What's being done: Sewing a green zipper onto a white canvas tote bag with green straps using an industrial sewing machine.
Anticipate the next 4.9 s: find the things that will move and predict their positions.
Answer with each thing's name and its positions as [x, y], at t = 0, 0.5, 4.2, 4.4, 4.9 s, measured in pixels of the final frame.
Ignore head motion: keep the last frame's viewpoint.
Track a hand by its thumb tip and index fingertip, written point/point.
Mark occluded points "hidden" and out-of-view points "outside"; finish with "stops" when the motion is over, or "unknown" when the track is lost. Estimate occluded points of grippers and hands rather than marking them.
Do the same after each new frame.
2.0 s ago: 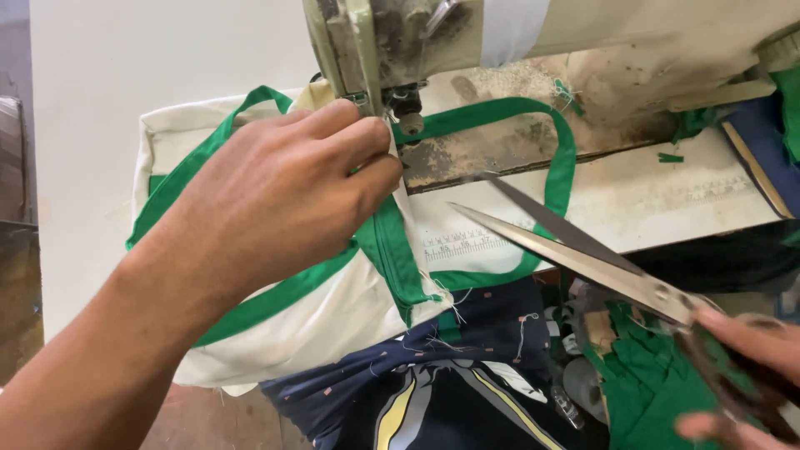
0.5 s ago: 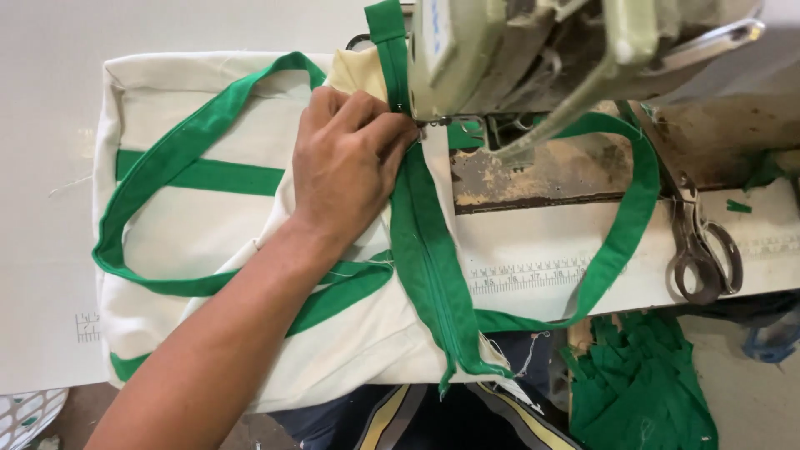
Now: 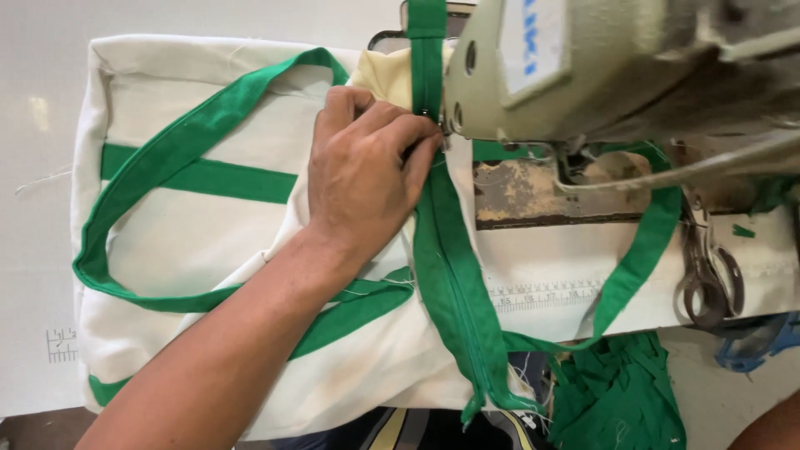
white canvas tote bag with green straps and zipper: [275, 225] [262, 213] [304, 239] [312, 233] [310, 230]
left hand: [439, 131]/[433, 130] [442, 133]/[434, 134] [464, 224]/[467, 177] [465, 223]/[467, 171] [468, 219]/[467, 165]

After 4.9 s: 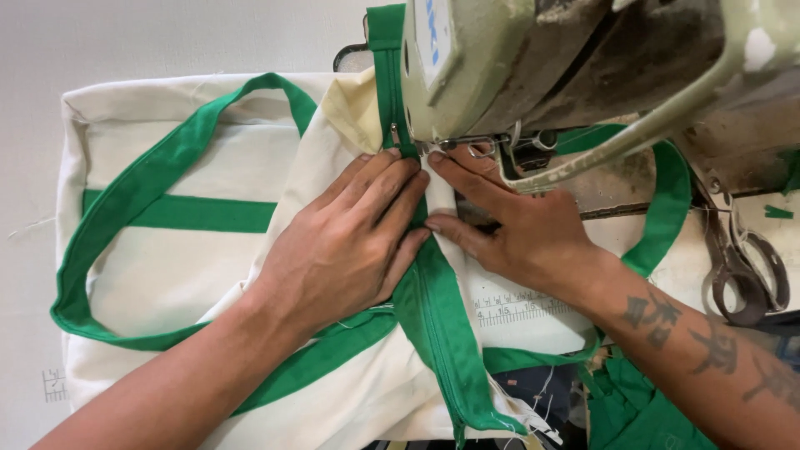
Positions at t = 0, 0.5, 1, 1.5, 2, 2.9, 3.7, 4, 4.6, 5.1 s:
white canvas tote bag with green straps and zipper: [275, 256] [278, 266] [278, 269] [271, 277] [274, 288] [268, 283] [283, 311] [293, 306] [291, 286] [276, 277]
left hand: [432, 231]/[424, 176] [429, 233]/[430, 185] [427, 233]/[426, 194] [424, 231]/[426, 187] [425, 243]/[430, 199] [423, 230]/[425, 192] [454, 439]/[463, 323] [429, 437]/[463, 357] [450, 349]/[445, 292] [436, 364]/[451, 290]
right hand: [438, 230]/[439, 162] [440, 208]/[457, 173] [503, 154]/[498, 130] [799, 173]/outside outside [512, 101]/[465, 107] [549, 371]/[546, 350] outside [505, 395]/[473, 365] [467, 397]/[500, 410]

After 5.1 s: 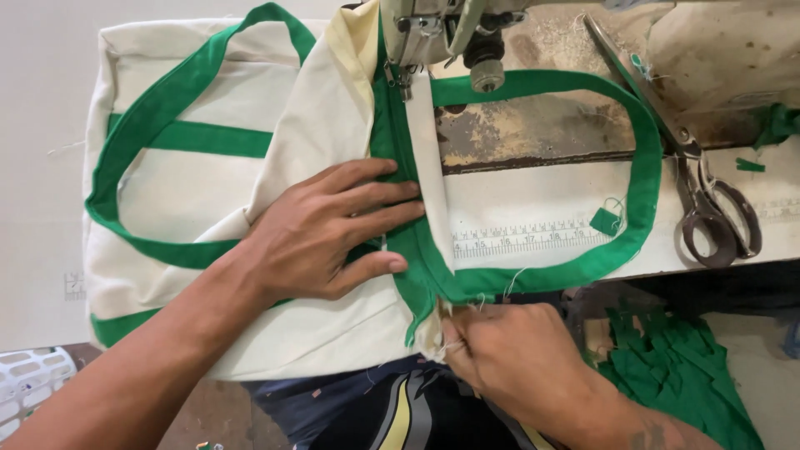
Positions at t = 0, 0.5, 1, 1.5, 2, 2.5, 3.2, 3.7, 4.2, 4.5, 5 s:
white canvas tote bag with green straps and zipper: [269, 194] [264, 187] [270, 194] [271, 194] [268, 197] [267, 183] [248, 135] [250, 165] [266, 183] [251, 185] [260, 173]
left hand: [406, 267]/[426, 209] [415, 269]/[417, 196] [422, 259]/[428, 199] [403, 214]/[393, 187] [400, 216]/[415, 182] [392, 203]/[409, 168] [375, 148]/[393, 111] [360, 354]/[342, 356] [394, 318]/[382, 225] [333, 321]/[303, 289] [375, 261]/[377, 237]
right hand: [445, 328]/[476, 344] [453, 344]/[460, 354] [441, 228]/[433, 142] [429, 241]/[419, 152] [425, 246]/[416, 159] [426, 232]/[411, 157] [428, 180]/[413, 111] [434, 197]/[422, 150] [433, 373]/[461, 355] [419, 432]/[435, 345] [424, 305]/[476, 336]

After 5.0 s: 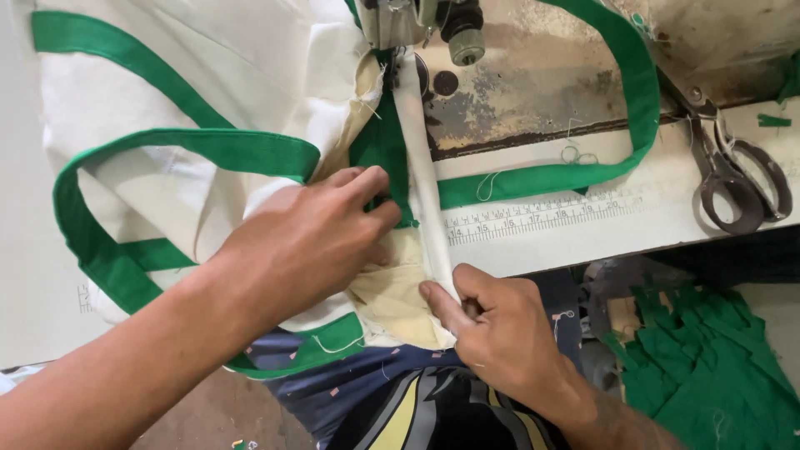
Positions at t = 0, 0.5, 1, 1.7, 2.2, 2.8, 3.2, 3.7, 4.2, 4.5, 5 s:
white canvas tote bag with green straps and zipper: [250, 169] [246, 167] [246, 175] [241, 173] [248, 177] [251, 184] [246, 185] [249, 188] [247, 164] [250, 165] [252, 170]
left hand: [374, 250]/[374, 225] [362, 251]/[395, 209] [363, 267]/[420, 220] [355, 272]/[416, 239] [364, 245]/[424, 199] [309, 162]/[335, 140] [395, 221]/[395, 170] [314, 79]/[341, 94] [386, 209]/[387, 152] [385, 209]/[390, 161] [391, 211]/[406, 156]
right hand: [428, 291]/[483, 318] [457, 283]/[495, 321] [456, 285]/[501, 315] [441, 306]/[438, 312] [425, 311]/[450, 300] [426, 248]/[409, 165] [430, 249]/[405, 162] [430, 254]/[402, 177] [428, 251]/[402, 172] [428, 250]/[405, 166] [426, 254]/[402, 177]

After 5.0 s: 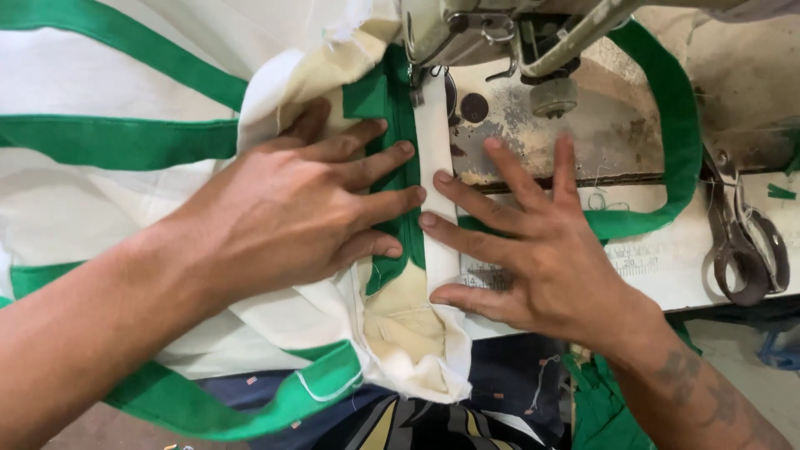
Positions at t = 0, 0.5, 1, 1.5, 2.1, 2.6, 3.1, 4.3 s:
white canvas tote bag with green straps and zipper: [231, 188] [231, 102] [220, 160] [216, 142] [216, 139] [215, 144] [217, 148] [217, 155]
left hand: [401, 253]/[423, 187] [382, 187]/[411, 126] [401, 340]/[380, 370] [418, 233]/[414, 161] [414, 231]/[413, 164] [410, 233]/[421, 177] [421, 216]/[403, 174] [399, 242]/[414, 204]
right hand: [433, 300]/[420, 216] [431, 235]/[413, 158] [436, 207]/[415, 131] [439, 204]/[487, 97] [437, 250]/[449, 248] [424, 272]/[428, 233] [424, 261]/[426, 165] [431, 262]/[425, 170]

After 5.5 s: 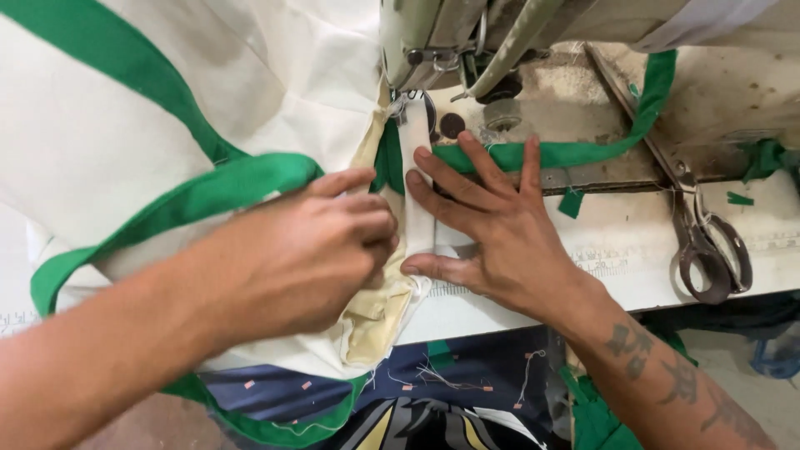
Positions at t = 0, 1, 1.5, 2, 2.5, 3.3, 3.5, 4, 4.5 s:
white canvas tote bag with green straps and zipper: [219, 162] [222, 131] [212, 112] [192, 176] [190, 169] [190, 227] [185, 199] [181, 210] [182, 205]
left hand: [366, 262]/[358, 261] [375, 198]/[400, 141] [264, 295]/[307, 194] [409, 312]/[420, 264] [326, 245]/[369, 216] [396, 229]/[415, 173] [398, 244]/[402, 175] [363, 239]/[410, 177] [370, 241]/[413, 174]
right hand: [411, 270]/[406, 177] [414, 222]/[408, 126] [414, 198]/[412, 103] [420, 361]/[407, 339] [484, 254]/[476, 243] [428, 245]/[451, 253] [431, 252]/[446, 257] [421, 284]/[427, 263] [414, 248]/[411, 174]

